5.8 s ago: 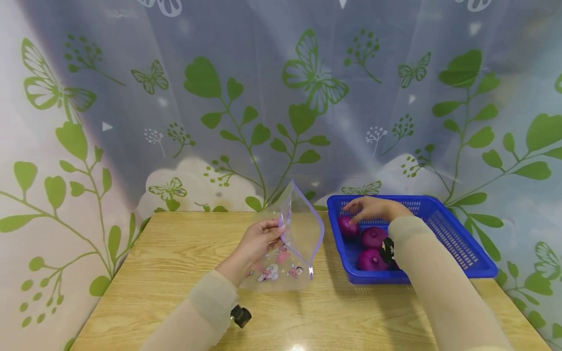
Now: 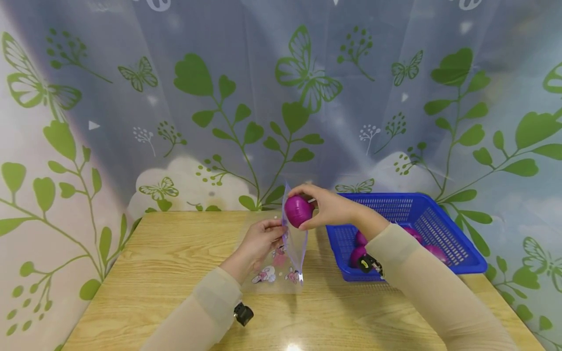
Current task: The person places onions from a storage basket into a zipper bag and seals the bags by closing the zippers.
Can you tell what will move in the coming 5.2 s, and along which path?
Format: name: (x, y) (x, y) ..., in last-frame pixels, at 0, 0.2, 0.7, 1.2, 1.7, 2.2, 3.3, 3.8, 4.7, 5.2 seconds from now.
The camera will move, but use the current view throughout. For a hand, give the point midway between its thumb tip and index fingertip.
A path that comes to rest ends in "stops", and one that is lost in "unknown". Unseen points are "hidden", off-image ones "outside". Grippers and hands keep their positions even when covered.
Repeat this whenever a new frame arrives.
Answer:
purple onion: (299, 211) (300, 211) (303, 213) (303, 221) (264, 263) stops
right hand: (294, 211) (294, 211) (297, 213) (297, 213) (300, 208) (304, 207) (328, 210) (340, 205) (359, 208) (361, 213)

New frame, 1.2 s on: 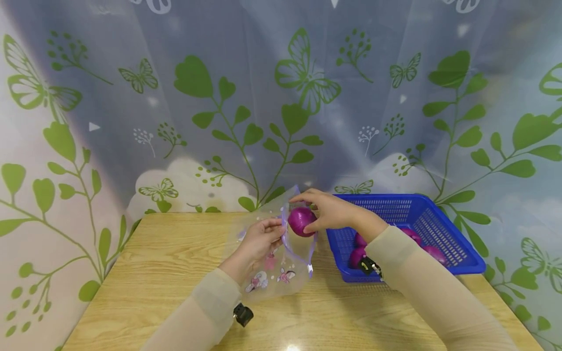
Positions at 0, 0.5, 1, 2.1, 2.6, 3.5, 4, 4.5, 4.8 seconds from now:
purple onion: (302, 221) (263, 263) stops
right hand: (297, 214) (300, 209) (304, 208) (327, 211) (340, 206) (358, 209) (360, 214) (360, 222) (360, 227)

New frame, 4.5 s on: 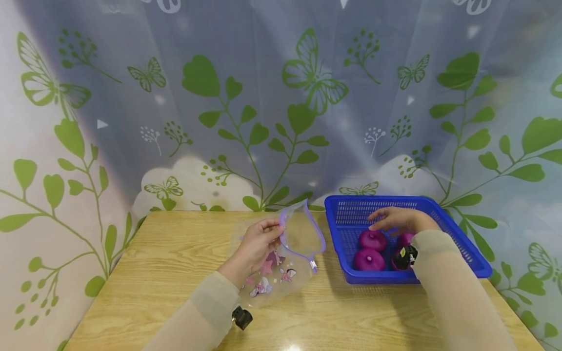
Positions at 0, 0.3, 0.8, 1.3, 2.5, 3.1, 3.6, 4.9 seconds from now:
purple onion: (372, 240) (372, 240) (373, 239) (373, 239) (372, 216) (368, 206) (354, 202) (320, 217)
right hand: (365, 224) (364, 229) (364, 234) (362, 236) (362, 213) (360, 201) (349, 197) (314, 212)

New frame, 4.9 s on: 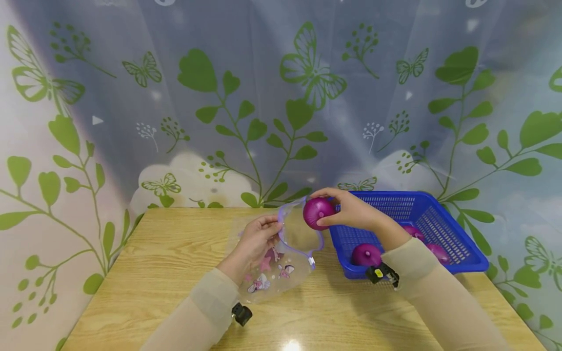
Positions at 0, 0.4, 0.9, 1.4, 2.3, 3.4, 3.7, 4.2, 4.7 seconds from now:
clear zipper bag with purple zip: (280, 250) (280, 249) (281, 247) (282, 246) (284, 247) (284, 232) (281, 223) (279, 222) (278, 234)
purple onion: (265, 259) (265, 259) (266, 258) (265, 257) (264, 257) (262, 248) (257, 242) (256, 242) (254, 253)
purple onion: (319, 214) (312, 218) (310, 217) (306, 221) (283, 252) (283, 242) (278, 235) (275, 236) (272, 248)
left hand: (282, 220) (282, 219) (282, 216) (282, 214) (282, 214) (280, 194) (276, 185) (272, 183) (273, 196)
right hand: (313, 209) (307, 213) (305, 213) (304, 213) (312, 209) (333, 209) (336, 210) (341, 210) (350, 213)

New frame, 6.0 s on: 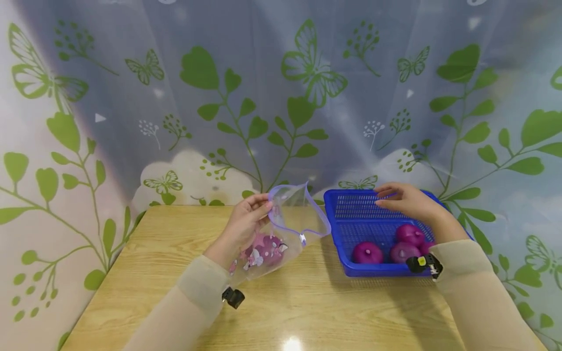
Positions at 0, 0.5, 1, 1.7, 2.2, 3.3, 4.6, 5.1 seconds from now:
purple onion: (409, 236) (409, 236) (409, 236) (409, 236) (409, 236) (409, 236) (407, 229) (410, 212)
right hand: (370, 196) (382, 194) (392, 193) (402, 199) (401, 206) (394, 226) (392, 222) (394, 206)

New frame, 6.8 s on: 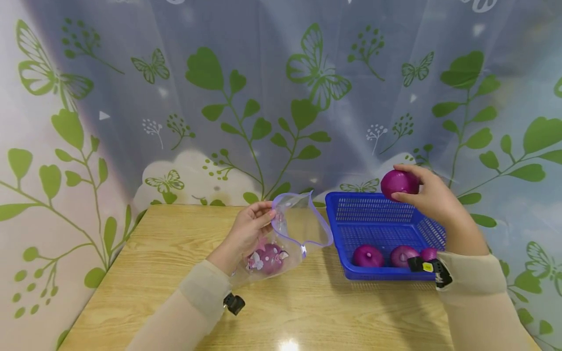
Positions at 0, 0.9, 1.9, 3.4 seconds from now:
purple onion: (400, 185) (374, 188) (335, 206) (269, 252)
right hand: (387, 180) (363, 185) (328, 201) (319, 207)

